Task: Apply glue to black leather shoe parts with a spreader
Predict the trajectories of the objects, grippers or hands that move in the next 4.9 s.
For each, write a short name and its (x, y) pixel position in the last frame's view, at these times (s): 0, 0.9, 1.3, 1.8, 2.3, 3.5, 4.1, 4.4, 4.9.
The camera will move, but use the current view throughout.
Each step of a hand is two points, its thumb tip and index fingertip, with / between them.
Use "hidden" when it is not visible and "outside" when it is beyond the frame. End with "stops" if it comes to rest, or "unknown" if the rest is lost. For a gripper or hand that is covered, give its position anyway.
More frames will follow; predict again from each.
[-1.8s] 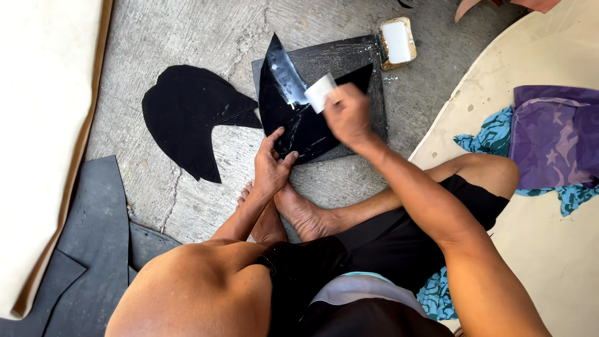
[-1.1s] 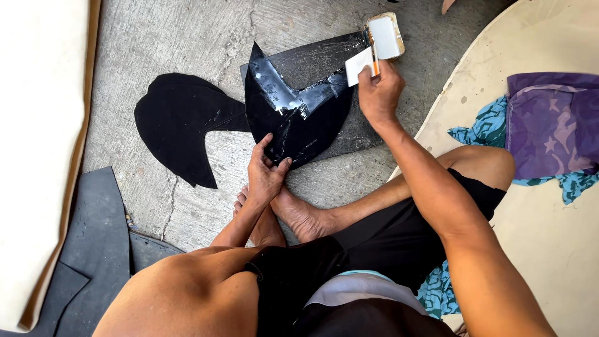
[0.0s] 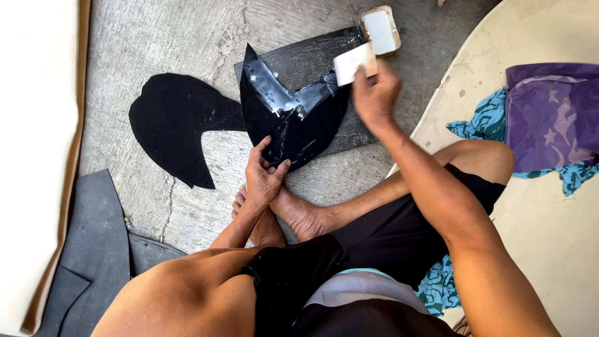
black V-shaped leather shoe piece: (288, 117) (294, 119) (300, 131) (297, 133) (295, 129) (293, 127) (290, 114) (291, 109) (290, 108)
white spreader card with orange stripe: (355, 64) (372, 59) (302, 91) (307, 31) (289, 69) (350, 85) (381, 27) (396, 25) (339, 85)
left hand: (287, 162)/(269, 139) (281, 163)/(263, 139) (276, 169)/(269, 139) (272, 173)/(268, 140) (274, 162)/(266, 133) (282, 162)/(270, 139) (275, 148)/(266, 121) (281, 145)/(266, 124) (286, 149)/(265, 122)
right hand: (357, 70)/(356, 80) (374, 66)/(372, 76) (307, 91)/(314, 95) (311, 39)/(315, 50) (299, 75)/(306, 80) (352, 89)/(355, 98) (391, 28)/(395, 40) (399, 30)/(402, 40) (340, 94)/(344, 102)

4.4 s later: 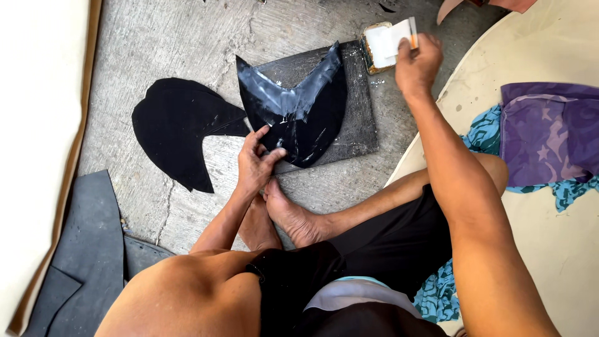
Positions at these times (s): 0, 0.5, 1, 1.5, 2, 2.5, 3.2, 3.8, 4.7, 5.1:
white spreader card with orange stripe: (397, 37) (340, 93) (343, 68) (318, 129) (342, 85) (326, 111) (346, 52) (387, 48) (308, 114) (331, 106)
left hand: (281, 149)/(267, 128) (285, 153)/(266, 126) (282, 155)/(264, 127) (282, 155)/(261, 128) (283, 154)/(263, 128) (283, 153)/(262, 127) (291, 160)/(262, 128) (291, 152)/(271, 129) (287, 148)/(276, 135) (283, 147)/(275, 135)
right hand: (399, 42)/(402, 53) (341, 101)/(344, 110) (350, 68)/(353, 76) (332, 119)/(333, 123) (349, 85)/(355, 95) (331, 112)/(335, 112) (354, 55)/(361, 64) (394, 53)/(397, 62) (318, 113)/(322, 122) (330, 111)/(334, 123)

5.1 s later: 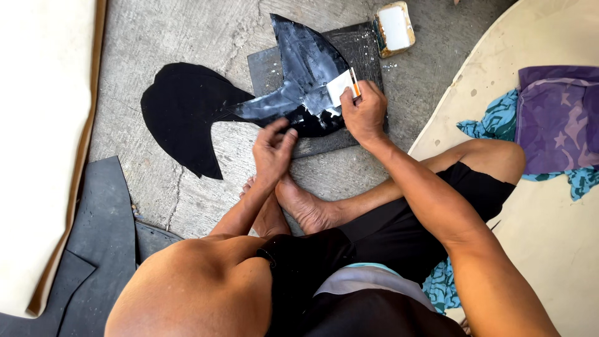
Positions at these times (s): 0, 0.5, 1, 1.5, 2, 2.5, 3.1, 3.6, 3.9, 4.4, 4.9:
black V-shaped leather shoe piece: (301, 92) (301, 91) (307, 93) (309, 104) (319, 96) (315, 107) (306, 109) (298, 115) (307, 107) stops
white spreader card with orange stripe: (343, 87) (329, 104) (354, 98) (329, 71) (276, 101) (413, 10) (395, 25) (293, 76) (272, 106) (314, 61) (334, 46)
left hand: (293, 130)/(285, 118) (291, 150)/(283, 139) (281, 150)/(275, 133) (263, 112)/(249, 96) (267, 133)/(262, 131) (261, 126)/(262, 117) (244, 131)/(260, 130) (263, 142)/(263, 137) (263, 140)/(262, 138) stops
right hand: (342, 93)/(346, 105) (337, 103)/(345, 113) (355, 104)/(357, 112) (339, 74)/(341, 82) (292, 93)/(299, 102) (418, 12)/(417, 22) (400, 24)/(403, 41) (291, 84)/(302, 92) (283, 103)/(286, 111) (325, 54)/(332, 67) (341, 45)/(351, 59)

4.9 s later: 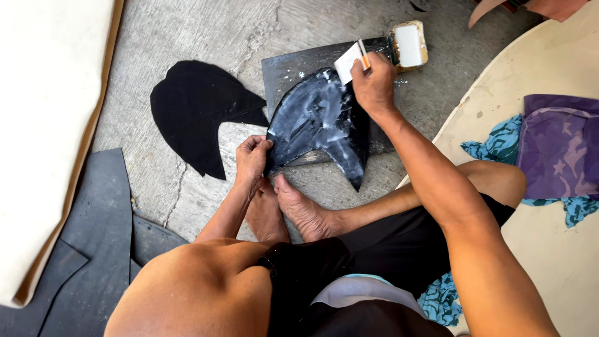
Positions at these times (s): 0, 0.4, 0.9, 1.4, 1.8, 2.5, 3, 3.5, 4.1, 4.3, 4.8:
black V-shaped leather shoe piece: (320, 117) (319, 115) (316, 117) (313, 123) (316, 124) (318, 123) (323, 123) (334, 128) (335, 127) (336, 128) (339, 126)
white spreader card with orange stripe: (352, 61) (416, 44) (382, 62) (304, 118) (329, 68) (329, 83) (423, 40) (434, 40) (395, 63) (318, 101) (307, 102)
left hand: (270, 142)/(268, 143) (249, 126)/(262, 117) (269, 137)/(275, 126) (270, 145)/(277, 121) (275, 149)/(278, 126) (285, 151)/(278, 132) (283, 139)/(285, 117) (308, 160)/(303, 139) (296, 146)/(292, 137) (293, 138)/(288, 125) (296, 142)/(287, 127)
right hand: (359, 60)/(367, 75) (428, 40)/(431, 55) (397, 59)/(395, 66) (316, 103)/(323, 110) (336, 65)/(341, 77) (335, 89)/(338, 100) (429, 40)/(431, 55) (439, 40)/(438, 53) (404, 66)/(403, 66) (330, 98)/(331, 105) (315, 103)/(319, 112)

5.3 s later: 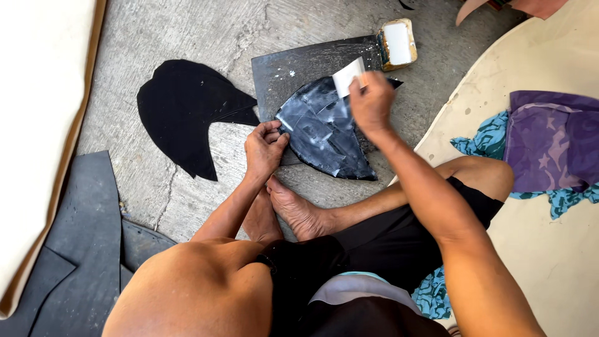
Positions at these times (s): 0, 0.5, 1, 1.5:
black V-shaped leather shoe piece: (328, 126) (327, 124) (316, 126) (312, 125)
white spreader card with orange stripe: (349, 77) (418, 30) (325, 82) (297, 98)
left hand: (285, 134)/(281, 126) (285, 141)/(283, 124) (282, 150)/(274, 134) (281, 152)/(271, 136)
right hand: (354, 79)/(357, 93) (422, 33)/(423, 47) (341, 79)/(342, 88) (308, 98)/(311, 109)

